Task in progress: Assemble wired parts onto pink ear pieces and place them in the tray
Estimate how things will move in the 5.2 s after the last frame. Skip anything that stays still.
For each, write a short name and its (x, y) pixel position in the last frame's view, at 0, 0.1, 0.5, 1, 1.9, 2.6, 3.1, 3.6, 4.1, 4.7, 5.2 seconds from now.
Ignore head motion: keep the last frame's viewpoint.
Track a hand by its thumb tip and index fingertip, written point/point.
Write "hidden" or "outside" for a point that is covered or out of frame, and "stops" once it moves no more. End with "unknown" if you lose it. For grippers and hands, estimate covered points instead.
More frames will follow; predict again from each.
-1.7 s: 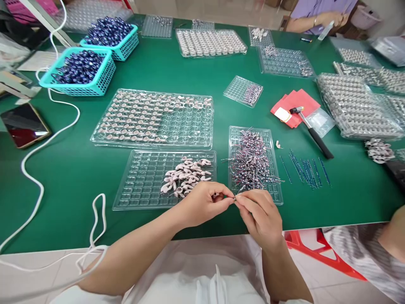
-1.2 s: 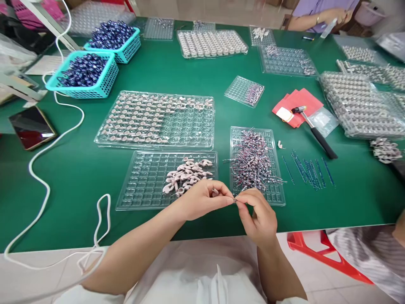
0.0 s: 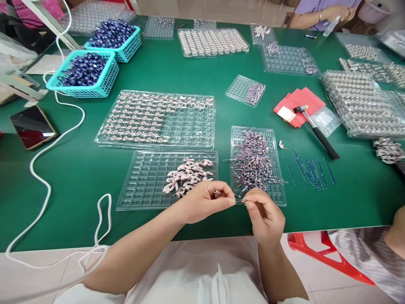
pink ear piece: hidden hidden (221, 188) (232, 193) (232, 193) (233, 193) (234, 195) stops
small wired part: (241, 201) (241, 201) (244, 198) (246, 194) (243, 194) (241, 195) stops
left hand: (235, 201)/(231, 206) (235, 201)/(230, 205) (225, 194)/(238, 184) (236, 199)/(239, 189) (237, 199)/(238, 191) (236, 197)/(237, 195) (235, 196)/(239, 192) (236, 200)/(239, 196) (237, 200)/(241, 196) stops
right hand: (249, 203)/(246, 204) (251, 202)/(248, 203) (255, 199)/(253, 199) (256, 198)/(255, 196) (250, 198)/(248, 197) (245, 199)/(244, 196) (242, 200)/(240, 197) stops

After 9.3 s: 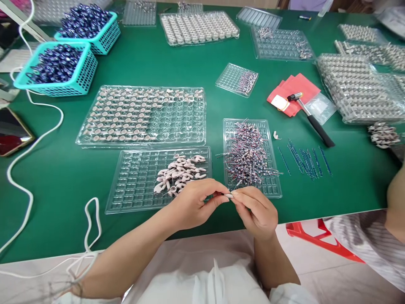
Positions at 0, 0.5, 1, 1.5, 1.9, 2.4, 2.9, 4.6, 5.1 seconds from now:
pink ear piece: hidden hidden hidden hidden hidden hidden hidden (151, 100) (211, 171)
left hand: (226, 197)/(230, 196) (226, 198)/(233, 195) (226, 198)/(233, 196) (227, 197)/(234, 196) (225, 195)/(235, 192) (225, 195)/(236, 190) (225, 194)/(232, 189) (159, 104)/(159, 108) (210, 173)/(213, 161)
right hand: (236, 202)/(232, 196) (237, 201)/(237, 195) (237, 201)/(235, 196) (237, 200)/(236, 197) (237, 201)/(239, 193) (238, 201)/(238, 192) (240, 198)/(238, 193) (259, 197)/(258, 192) (233, 191)/(230, 191)

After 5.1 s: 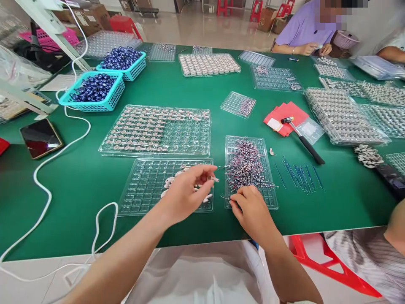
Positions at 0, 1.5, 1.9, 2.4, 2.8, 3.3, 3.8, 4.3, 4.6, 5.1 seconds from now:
pink ear piece: (215, 179) (206, 198) (206, 197) (208, 198) (208, 198) (209, 197) (218, 195) (220, 196) stops
left hand: (214, 180)/(217, 171) (223, 202)/(220, 208) (223, 204)/(218, 209) (224, 204)/(219, 209) (224, 205)/(217, 209) (219, 202)/(225, 201) (219, 198)/(229, 188) (219, 199)/(229, 192) stops
right hand: (233, 200)/(230, 201) (229, 207)/(225, 203) (228, 207)/(225, 206) (232, 208)/(229, 206) (235, 208)/(233, 207) (237, 206)/(235, 205) (238, 205)/(237, 204) (237, 203)/(236, 204) (238, 202)/(237, 204) (235, 202)/(233, 203)

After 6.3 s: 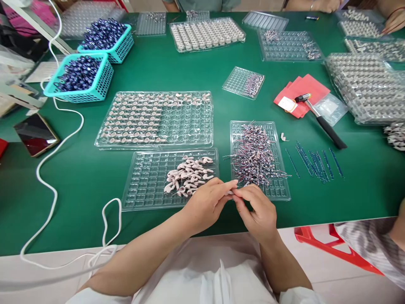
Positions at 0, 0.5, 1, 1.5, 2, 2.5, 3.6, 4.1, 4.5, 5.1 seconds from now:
pink ear piece: hidden hidden hidden hidden hidden hidden hidden (174, 102) (203, 129) (224, 177)
left hand: (229, 195)/(240, 183) (231, 196)/(236, 193) (232, 197)/(239, 195) (232, 198)/(240, 198) (232, 197)/(239, 198) (232, 196)/(239, 197) (169, 108)/(167, 106) (178, 102)/(176, 103) (210, 133)/(204, 127) (223, 180)/(227, 179)
right hand: (238, 199)/(233, 194) (240, 200)/(239, 191) (242, 200)/(239, 195) (241, 201)/(238, 197) (240, 201)/(237, 197) (240, 200)/(235, 196) (239, 201)/(234, 196) (240, 198)/(232, 194) (265, 188)/(261, 185) (241, 172)/(240, 175)

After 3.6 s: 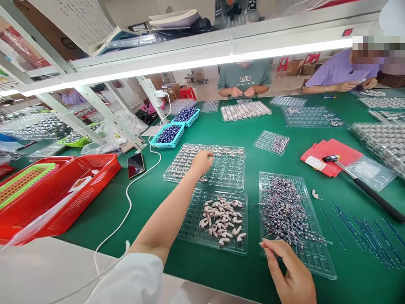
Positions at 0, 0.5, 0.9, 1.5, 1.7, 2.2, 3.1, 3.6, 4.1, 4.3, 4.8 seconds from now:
pink ear piece: hidden (217, 153) (240, 177) (254, 222) (248, 220) (242, 234) (243, 236) (244, 235) stops
small wired part: hidden hidden hidden (267, 220) (268, 224) (261, 249) (263, 243) (263, 246) (266, 249) stops
left hand: (214, 158)/(212, 156) (220, 153)/(218, 153) (245, 181)/(240, 176) (253, 225)/(256, 225) (248, 222)/(255, 225) (261, 238)/(255, 246) (259, 240)/(258, 250) (262, 242)/(258, 251) stops
right hand: (269, 253)/(263, 245) (269, 249)/(262, 242) (297, 246)/(292, 241) (270, 223)/(269, 226) (273, 225)/(271, 228) (270, 256)/(263, 253) (268, 249)/(263, 245) (268, 251)/(266, 252) (272, 254)/(269, 256) (274, 254)/(271, 256) (278, 255)/(275, 256)

